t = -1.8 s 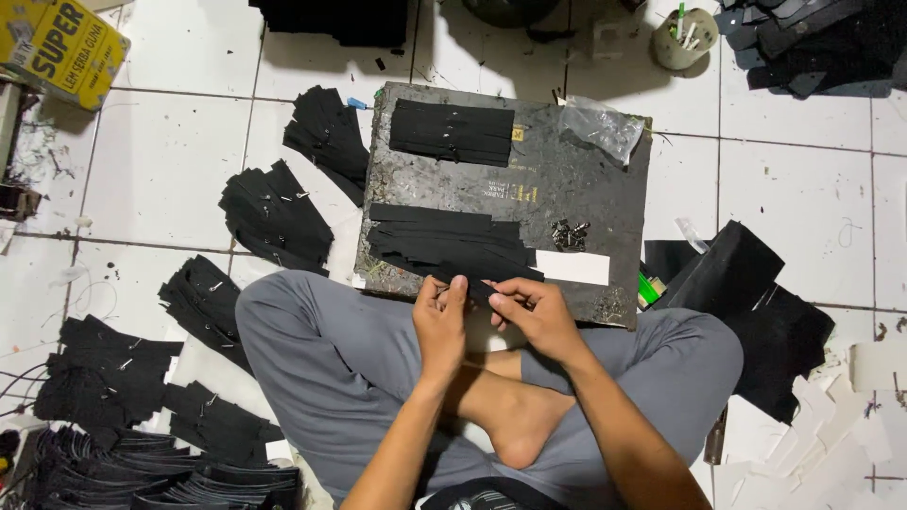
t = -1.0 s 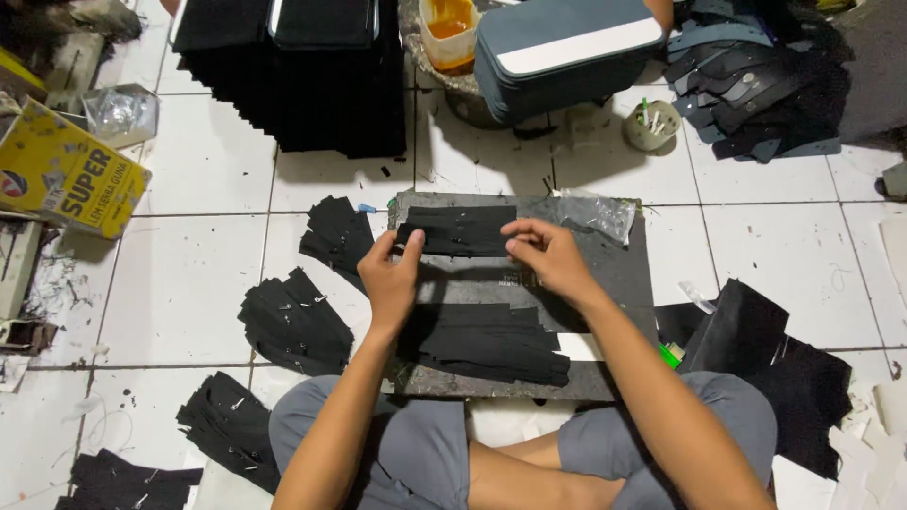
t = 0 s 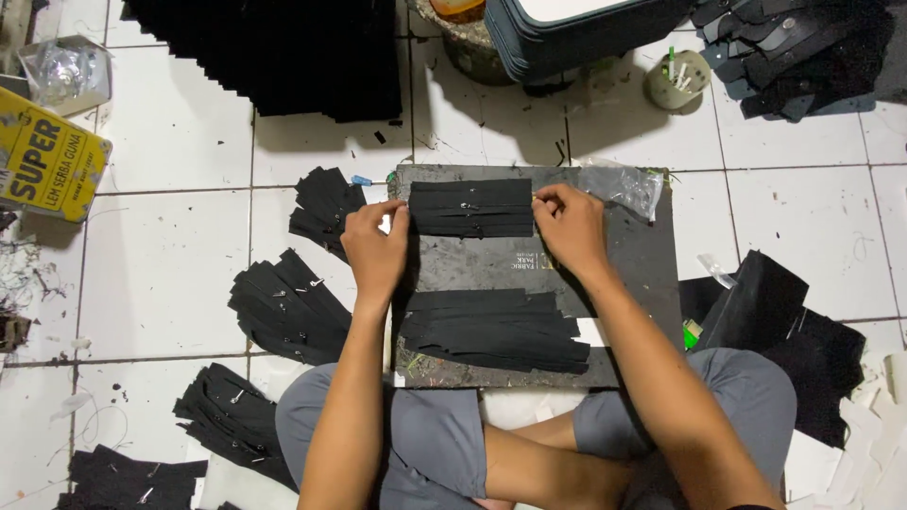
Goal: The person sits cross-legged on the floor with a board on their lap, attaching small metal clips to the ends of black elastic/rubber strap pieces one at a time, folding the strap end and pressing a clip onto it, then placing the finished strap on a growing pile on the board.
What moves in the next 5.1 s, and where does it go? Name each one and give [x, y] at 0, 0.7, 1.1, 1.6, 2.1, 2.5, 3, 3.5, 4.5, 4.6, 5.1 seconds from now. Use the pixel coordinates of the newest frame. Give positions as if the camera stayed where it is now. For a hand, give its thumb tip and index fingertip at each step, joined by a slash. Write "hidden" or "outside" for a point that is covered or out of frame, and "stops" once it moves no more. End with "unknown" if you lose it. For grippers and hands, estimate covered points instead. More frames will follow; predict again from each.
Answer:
black strap piece: [471, 193] [491, 209] stops
black strap piece: hidden hidden hidden hidden hidden hidden [561, 358] [561, 350] [556, 399] stops
small metal clip: hidden hidden hidden [606, 315] [579, 321] [600, 309] [601, 336] hidden hidden hidden hidden
left hand: [404, 210]/[403, 205] [364, 258]/[364, 243] [420, 371]/[424, 362] [428, 386]/[437, 377] [542, 373]/[545, 356] [549, 355]/[549, 349] [566, 341]/[568, 341] [574, 335]/[575, 334] [560, 389]/[557, 387] [554, 380]/[553, 374] [555, 383]/[551, 378]
right hand: [539, 207]/[539, 200] [617, 308]/[622, 285] [624, 303]/[622, 298] [625, 306]/[616, 287] [587, 322]/[582, 308] [602, 318]/[602, 308] [608, 342]/[599, 331] [566, 344]/[562, 337] [566, 405]/[553, 401] [566, 400]/[556, 398] [567, 386]/[563, 366]

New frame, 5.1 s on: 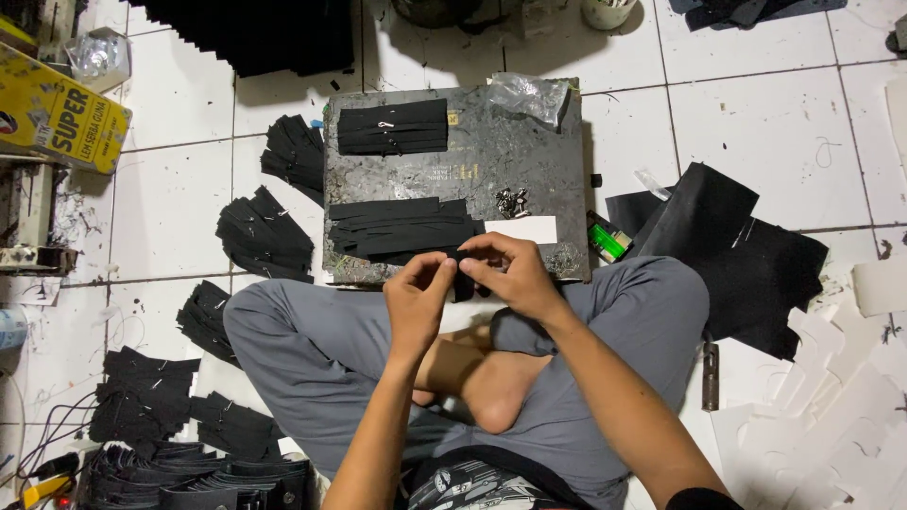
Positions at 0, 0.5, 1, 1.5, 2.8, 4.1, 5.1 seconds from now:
small metal clip: hidden hidden hidden hidden [496, 249] [473, 264] [472, 268]
right hand: [463, 267]/[464, 253] [458, 272]/[455, 268] [480, 258]/[472, 253] [519, 224]/[519, 220] [503, 235]/[503, 232] [478, 253]/[479, 253] [477, 258]/[476, 254]

